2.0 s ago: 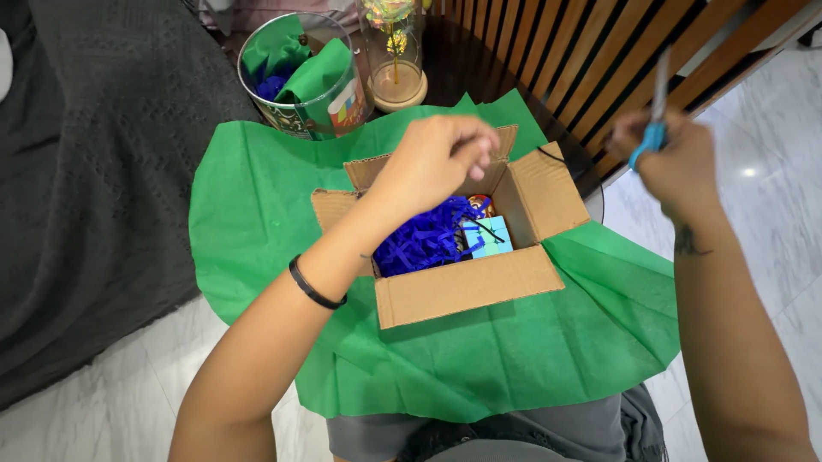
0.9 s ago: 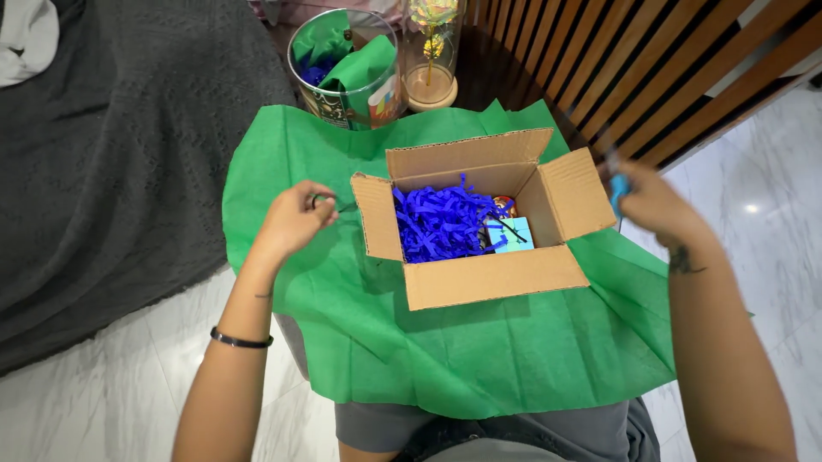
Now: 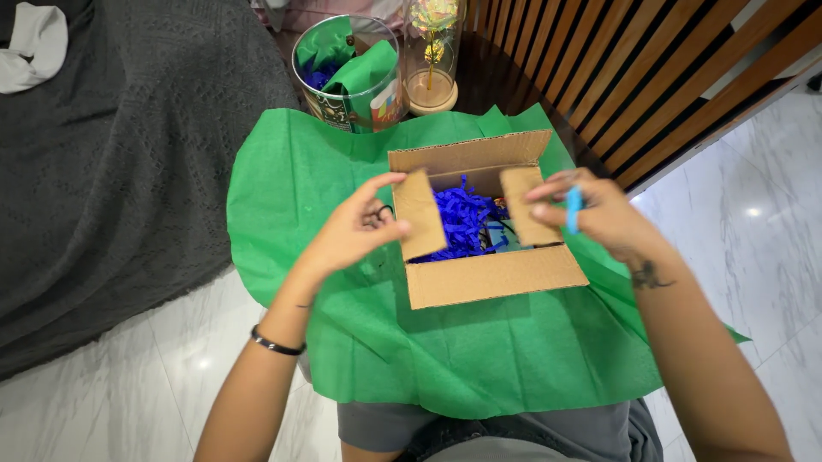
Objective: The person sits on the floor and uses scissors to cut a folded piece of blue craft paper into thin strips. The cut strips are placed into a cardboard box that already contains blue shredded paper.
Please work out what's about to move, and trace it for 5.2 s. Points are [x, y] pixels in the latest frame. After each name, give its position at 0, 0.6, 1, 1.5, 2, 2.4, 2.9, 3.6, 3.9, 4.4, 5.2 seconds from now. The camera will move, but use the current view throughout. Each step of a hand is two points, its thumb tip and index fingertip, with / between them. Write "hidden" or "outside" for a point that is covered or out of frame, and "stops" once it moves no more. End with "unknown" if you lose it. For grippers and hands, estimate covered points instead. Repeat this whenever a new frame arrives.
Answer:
blue-handled scissors: [573, 208] [567, 222] [564, 235] [646, 172] [578, 156] [714, 57] [729, 66] [606, 193] [687, 228] [648, 224] [601, 205]
open cardboard box with blue shreds: [478, 226] [478, 226] [478, 226] [478, 226] [508, 198] [499, 190] stops
large green sheet: [452, 282] [452, 282] [448, 290] [477, 323] [493, 294] [515, 283] [524, 290] [517, 268] stops
folded blue craft paper: hidden hidden hidden [327, 233] [327, 233] [327, 233] [327, 233] [327, 233] [327, 233] [327, 233] [272, 220]
short black cord: [384, 213] [351, 198] hidden hidden hidden hidden [355, 125] [433, 211] [459, 240] [497, 281] [497, 281]
looped black cord: hidden hidden hidden hidden [327, 238] [327, 238] [327, 238] [327, 238] [327, 238] [327, 238] [278, 216]
left hand: [403, 233]/[403, 185] [337, 186]/[326, 174] [245, 207]/[239, 225] [406, 174]/[405, 179] [462, 170]/[451, 168] [395, 104]/[394, 116] [359, 77]/[342, 79] [364, 200]/[374, 217] [497, 269]/[488, 259] [404, 282]/[425, 276] [283, 197]/[280, 190]
right hand: [537, 215]/[531, 198] [563, 243]/[559, 219] [559, 254]/[550, 226] [614, 173]/[614, 165] [551, 177]/[551, 159] [679, 88]/[669, 72] [660, 98]/[668, 64] [555, 210]/[553, 187] [608, 236]/[614, 205] [590, 235]/[591, 214] [548, 217]/[553, 195]

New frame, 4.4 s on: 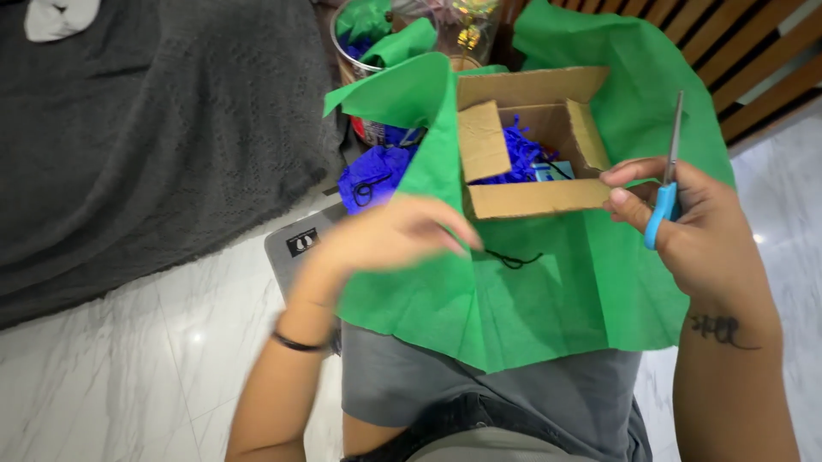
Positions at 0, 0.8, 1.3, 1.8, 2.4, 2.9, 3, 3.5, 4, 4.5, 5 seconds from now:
blue-handled scissors: [668, 190] [626, 173] [553, 142] [593, 134] [623, 110] [548, 142] [588, 114] [695, 170] [524, 224] [535, 235] [532, 239]
large green sheet: [539, 237] [539, 237] [539, 237] [539, 237] [539, 237] [539, 237] [539, 237] [539, 237] [510, 237] [508, 222] [509, 224]
folded blue craft paper: [372, 180] [318, 173] [472, 136] [460, 108] [401, 106] [364, 118] [377, 113] [465, 261] [436, 190] [417, 139] [408, 109]
looped black cord: [365, 193] [316, 179] [484, 138] hidden hidden hidden hidden hidden hidden hidden hidden
left hand: [430, 248]/[451, 243] [318, 167]/[316, 160] [479, 144]/[476, 103] [480, 153]/[425, 100] [441, 167]/[376, 97] [373, 129]/[337, 100] [383, 119]/[357, 111] [454, 255]/[448, 242] [425, 194]/[427, 172] [430, 107]/[417, 102] [439, 69]/[441, 71]
right hand: [614, 201]/[614, 183] [575, 184]/[580, 166] [493, 157]/[500, 129] [581, 155]/[572, 140] [627, 135]/[622, 115] [530, 172]/[517, 159] [563, 137]/[555, 124] [642, 171]/[646, 152] [547, 217]/[515, 179] [558, 231]/[531, 196] [552, 237]/[525, 200]

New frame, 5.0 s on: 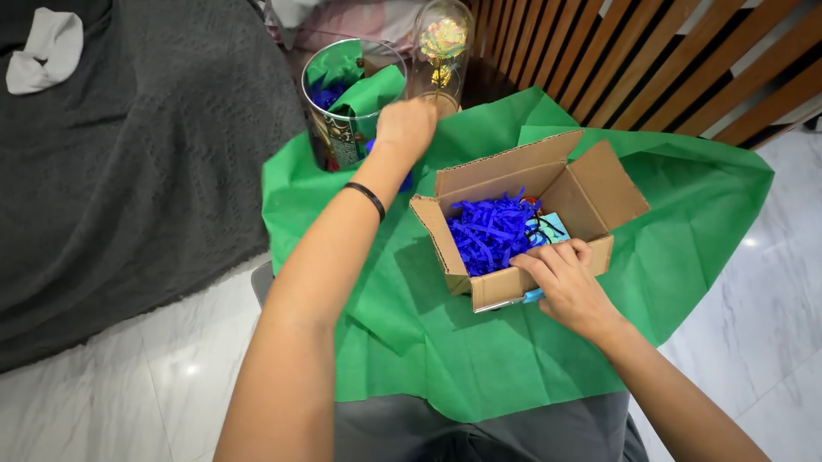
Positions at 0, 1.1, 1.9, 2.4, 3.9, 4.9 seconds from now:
blue-handled scissors: [524, 298] [513, 298] [731, 205] [733, 228] [577, 222] [559, 153]
open cardboard box with blue shreds: [518, 226] [523, 235] [624, 296] [624, 296] [529, 233] [502, 192]
large green sheet: [501, 269] [507, 274] [508, 272] [541, 288] [547, 286] [515, 263]
folded blue craft paper: [392, 167] [277, 264] [359, 263] [495, 261] [380, 284] [366, 245]
left hand: [423, 118]/[425, 119] [302, 207]/[272, 183] [382, 207]/[373, 214] [523, 197]/[532, 193] [472, 218]/[433, 210] [394, 193]/[415, 159]
right hand: [545, 293]/[515, 260] [507, 289]/[495, 238] [705, 217]/[743, 190] [695, 221]/[686, 218] [568, 233]/[557, 212] [543, 164]/[542, 131]

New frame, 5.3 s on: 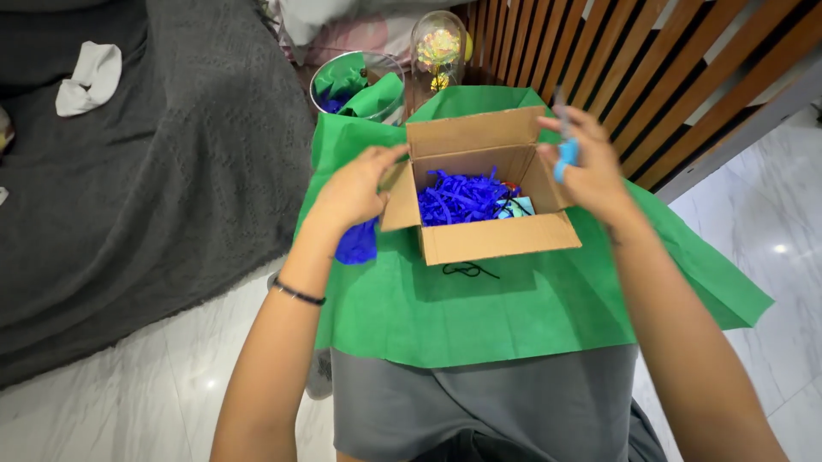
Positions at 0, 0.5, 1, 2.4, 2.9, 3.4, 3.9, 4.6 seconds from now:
blue-handled scissors: [566, 145] [595, 252] [516, 305] [507, 309] [531, 309] [535, 312] [555, 241] [580, 294]
folded blue craft paper: [357, 240] [460, 320] [474, 320] [476, 301] [477, 328] [472, 305] [461, 271] [454, 275]
left hand: [387, 199]/[408, 146] [438, 263]/[434, 250] [449, 289]/[428, 276] [469, 331]/[447, 291] [467, 330]/[468, 317] [477, 334]/[460, 277] [464, 284]/[426, 224] [453, 301]/[446, 276]
right hand: [541, 153]/[541, 127] [565, 240]/[568, 215] [488, 307]/[495, 272] [476, 314]/[473, 292] [497, 320]/[491, 294] [501, 314]/[490, 297] [544, 234]/[537, 213] [542, 280]/[536, 275]

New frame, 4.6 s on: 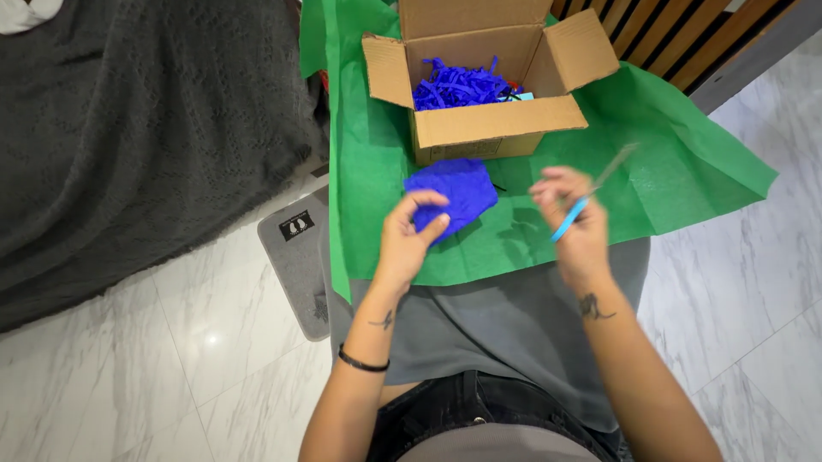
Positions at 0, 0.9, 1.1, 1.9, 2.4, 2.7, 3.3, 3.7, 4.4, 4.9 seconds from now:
blue-handled scissors: [583, 203] [520, 227] [508, 229] [530, 239] [514, 217] [508, 206] [505, 213] [526, 220] [507, 240] [514, 243]
folded blue craft paper: [451, 195] [449, 225] [458, 233] [454, 221] [470, 236] [471, 239] [466, 248] [448, 242] [432, 234] [423, 226]
left hand: [451, 222]/[443, 196] [458, 250]/[440, 198] [465, 249]/[459, 215] [470, 254]/[435, 192] [472, 256]/[471, 226] [466, 255]/[454, 209] [467, 239]/[459, 199] [446, 233]/[422, 186] [447, 239]/[433, 238] [454, 242]/[447, 239]
right hand: [544, 192]/[538, 187] [483, 234]/[475, 208] [479, 243]/[473, 220] [495, 239]/[498, 226] [486, 232]/[477, 211] [482, 220]/[480, 189] [478, 233]/[475, 191] [494, 227]/[488, 190] [475, 253]/[472, 226] [484, 259]/[486, 235]

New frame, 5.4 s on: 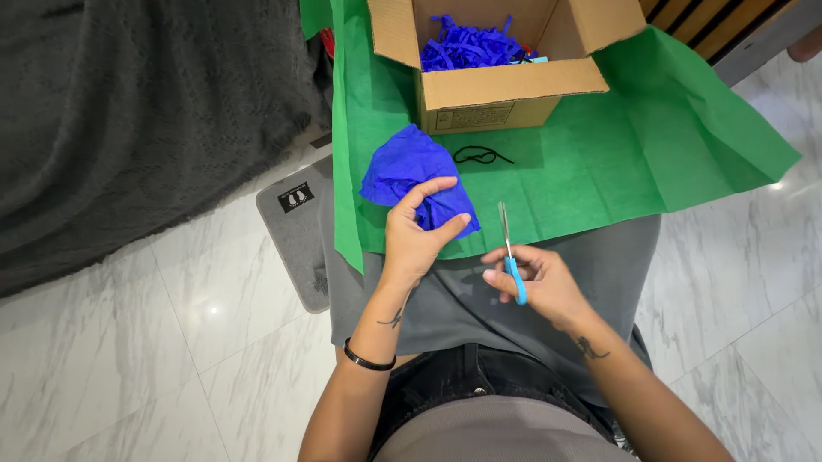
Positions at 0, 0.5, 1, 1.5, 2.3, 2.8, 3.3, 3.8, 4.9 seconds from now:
blue-handled scissors: [510, 262] [487, 263] [487, 265] [492, 262] [494, 260] stops
folded blue craft paper: [417, 180] [414, 183] [414, 186] [427, 198] [436, 204] [438, 208] [441, 210] [445, 209] [444, 204]
right hand: [488, 279]/[484, 262] [467, 280]/[460, 261] [468, 282]/[461, 264] [473, 279]/[465, 261] [475, 274]/[477, 275] [473, 269]/[469, 265] stops

